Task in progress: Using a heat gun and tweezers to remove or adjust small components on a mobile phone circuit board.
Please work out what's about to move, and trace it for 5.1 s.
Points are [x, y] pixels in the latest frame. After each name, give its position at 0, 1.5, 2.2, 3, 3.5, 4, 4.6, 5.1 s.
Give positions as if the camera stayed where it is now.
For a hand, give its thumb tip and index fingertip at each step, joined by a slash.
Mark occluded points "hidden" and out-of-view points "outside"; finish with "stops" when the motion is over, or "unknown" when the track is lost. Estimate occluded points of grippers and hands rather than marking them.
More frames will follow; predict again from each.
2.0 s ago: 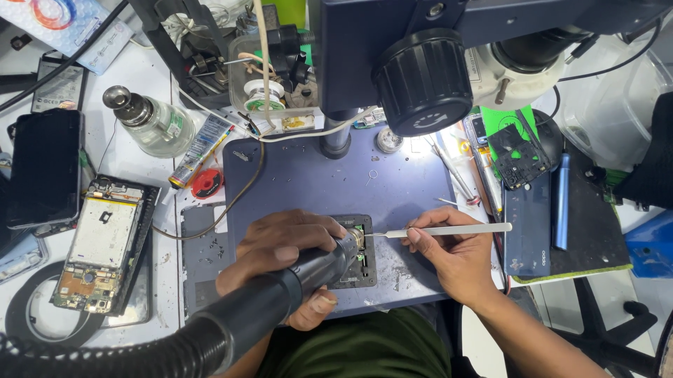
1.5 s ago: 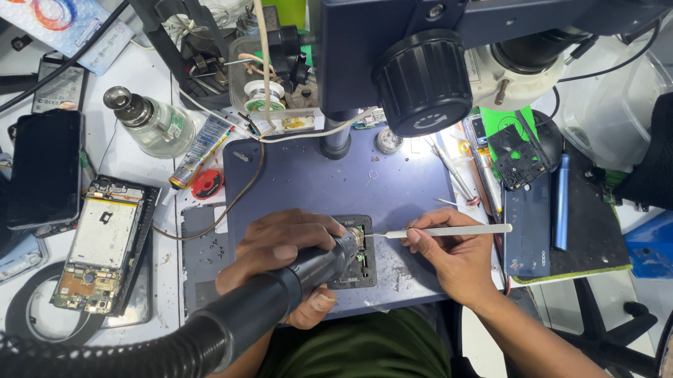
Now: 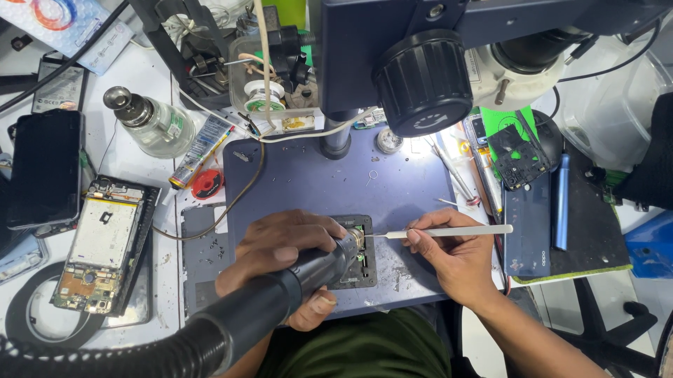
left hand: [328, 297]/[291, 256] [326, 289]/[289, 248] [324, 288]/[287, 246] [331, 301]/[294, 256] [329, 299]/[293, 254] [332, 301]/[296, 255] [329, 296]/[292, 254] [324, 287]/[285, 244]

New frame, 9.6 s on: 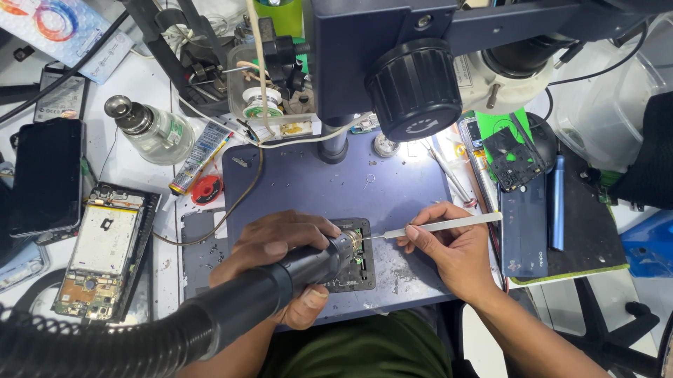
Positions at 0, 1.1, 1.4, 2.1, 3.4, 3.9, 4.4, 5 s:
black heat gun: [271, 288] [194, 258] [62, 35] outside [158, 13] stops
metal tweezers: [434, 226] [445, 225] [443, 226] [442, 228] [483, 207] hidden hidden [557, 239]
tiny metal connector: hidden [366, 231] [364, 232] [365, 234] [396, 209] stops
left hand: [320, 288]/[282, 249] [251, 264]/[186, 224] outside outside [133, 102]/[106, 93] outside/[144, 302] outside [149, 330]/[173, 271]
right hand: [408, 229]/[413, 227] [419, 224]/[424, 227] [416, 225]/[419, 228] [417, 228]/[419, 229] [448, 198]/[451, 207] unknown

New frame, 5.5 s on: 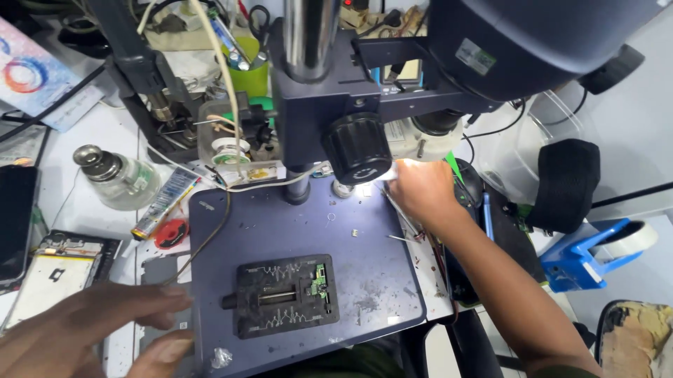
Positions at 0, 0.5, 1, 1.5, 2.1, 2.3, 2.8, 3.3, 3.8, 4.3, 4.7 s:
metal tweezers: [448, 270] [424, 299] [400, 328] [463, 256] [410, 261] [428, 248] [385, 206] [420, 221] [391, 195] [385, 193] [381, 191]
flux syringe: hidden hidden [369, 254] [289, 253] [322, 277] [333, 276] [309, 281] [318, 274] [317, 266] stops
left hand: [171, 337]/[187, 278] [210, 312]/[194, 290] [320, 266]/[327, 276] [308, 265]/[300, 244] [304, 281]/[326, 258] [341, 287]/[331, 261] [333, 281]/[338, 266] [341, 280]/[345, 258] [241, 256]/[235, 231] stops
right hand: [400, 180]/[407, 188] [390, 179]/[404, 171] [378, 277]/[378, 266] [427, 273]/[411, 277] [351, 303]/[356, 238] [344, 285]/[343, 237] [334, 312]/[347, 290] [404, 242]/[384, 238] [385, 208]/[366, 226] [380, 199]/[362, 220] [378, 193]/[362, 216]

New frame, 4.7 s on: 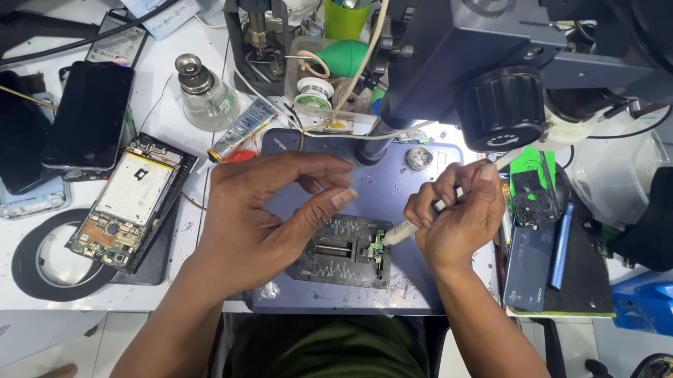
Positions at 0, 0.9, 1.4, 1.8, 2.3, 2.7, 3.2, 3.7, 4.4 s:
metal tweezers: [496, 166] [493, 167] [499, 169] [491, 166] [513, 186] [454, 199] [507, 237] [460, 259] [470, 237]
flux syringe: [409, 227] [404, 223] [406, 223] [404, 227] [431, 234] [475, 197] [518, 160] stops
white and green solder spool: [313, 94] [313, 94] [313, 94] [313, 94] [313, 94] [313, 94] [313, 94] [313, 94] [311, 68]
left hand: [350, 193]/[351, 167] [355, 199]/[353, 172] [355, 198]/[353, 172] [355, 199]/[353, 174] [339, 191]/[339, 168] [310, 174]/[308, 157] [128, 100]/[125, 83] [278, 98]/[272, 89] [310, 75]/[302, 62]
right hand: [493, 167]/[461, 189] [484, 171]/[455, 190] [486, 173]/[457, 194] [478, 171]/[452, 194] [501, 195]/[474, 213] [456, 199]/[461, 197] [493, 220]/[480, 207] [463, 261]/[451, 255] [463, 245]/[442, 235]

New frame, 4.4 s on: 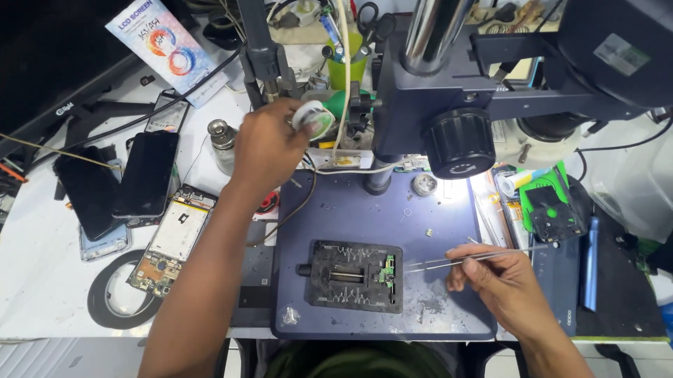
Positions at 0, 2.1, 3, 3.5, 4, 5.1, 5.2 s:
metal tweezers: [473, 257] [505, 254] hidden hidden hidden hidden hidden
white and green solder spool: [313, 120] [324, 141] stops
open cardboard box: hidden hidden [360, 300] [411, 284] [412, 272] [410, 251] [406, 247]
white plastic parts bag: hidden hidden [334, 294] [374, 305] [384, 301] hidden hidden
black Meetoo package: hidden hidden [347, 257] [389, 257] [398, 251] [383, 287] [378, 283]
right hand: [466, 265]/[447, 257] [492, 240]/[495, 271] [461, 300]/[468, 283] [413, 333]/[412, 287] [402, 334]/[403, 256] [403, 267]/[435, 237] [400, 270]/[423, 225]

